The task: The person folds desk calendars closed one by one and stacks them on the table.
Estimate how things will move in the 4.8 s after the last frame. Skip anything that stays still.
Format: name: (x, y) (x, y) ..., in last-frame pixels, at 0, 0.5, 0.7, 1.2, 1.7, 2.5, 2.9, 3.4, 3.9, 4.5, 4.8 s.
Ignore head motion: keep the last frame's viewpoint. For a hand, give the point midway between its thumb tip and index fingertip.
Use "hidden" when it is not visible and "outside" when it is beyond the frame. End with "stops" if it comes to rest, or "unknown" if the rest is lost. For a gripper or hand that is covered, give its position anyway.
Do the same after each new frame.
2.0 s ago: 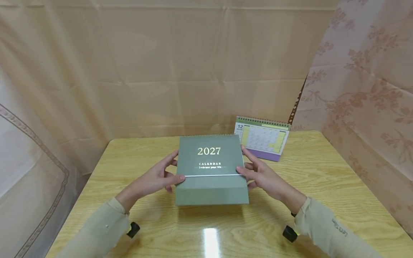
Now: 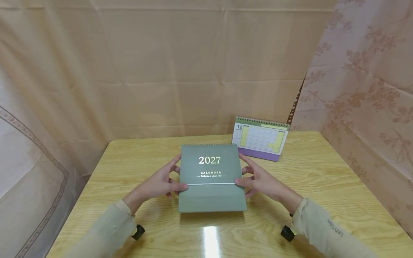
green desk calendar: (212, 177) (212, 181) (212, 182) (212, 183) (212, 184) (211, 187) stops
left hand: (186, 169) (188, 174) (188, 174) (188, 176) (191, 176) (191, 179) (192, 180) (192, 181) (192, 182) (191, 181) (191, 178)
right hand: (237, 167) (236, 170) (235, 171) (235, 172) (234, 173) (232, 175) (232, 176) (230, 176) (230, 177) (232, 177) (233, 174)

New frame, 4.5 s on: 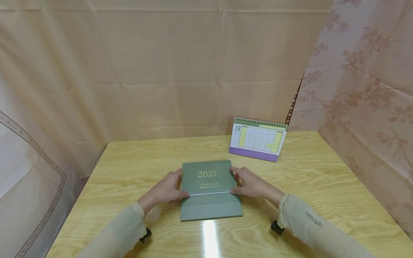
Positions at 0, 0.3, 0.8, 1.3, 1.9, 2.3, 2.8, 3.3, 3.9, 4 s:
left hand: (190, 182) (190, 179) (194, 188) (197, 189) (197, 189) (197, 189) (198, 189) (207, 177) (225, 141) (227, 137)
right hand: (231, 178) (231, 175) (231, 185) (231, 187) (230, 187) (230, 187) (231, 188) (248, 158) (290, 123) (291, 124)

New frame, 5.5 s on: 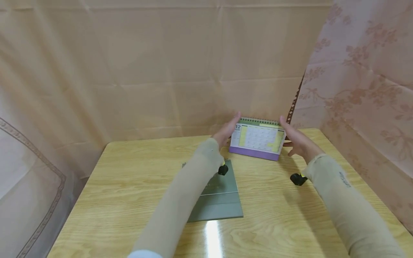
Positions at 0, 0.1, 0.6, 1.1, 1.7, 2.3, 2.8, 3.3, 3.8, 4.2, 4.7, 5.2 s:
right hand: (282, 121) (281, 122) (279, 127) (278, 128) (276, 128) (277, 128) (276, 128) (275, 128) (276, 127) (277, 126) (279, 123) (276, 122)

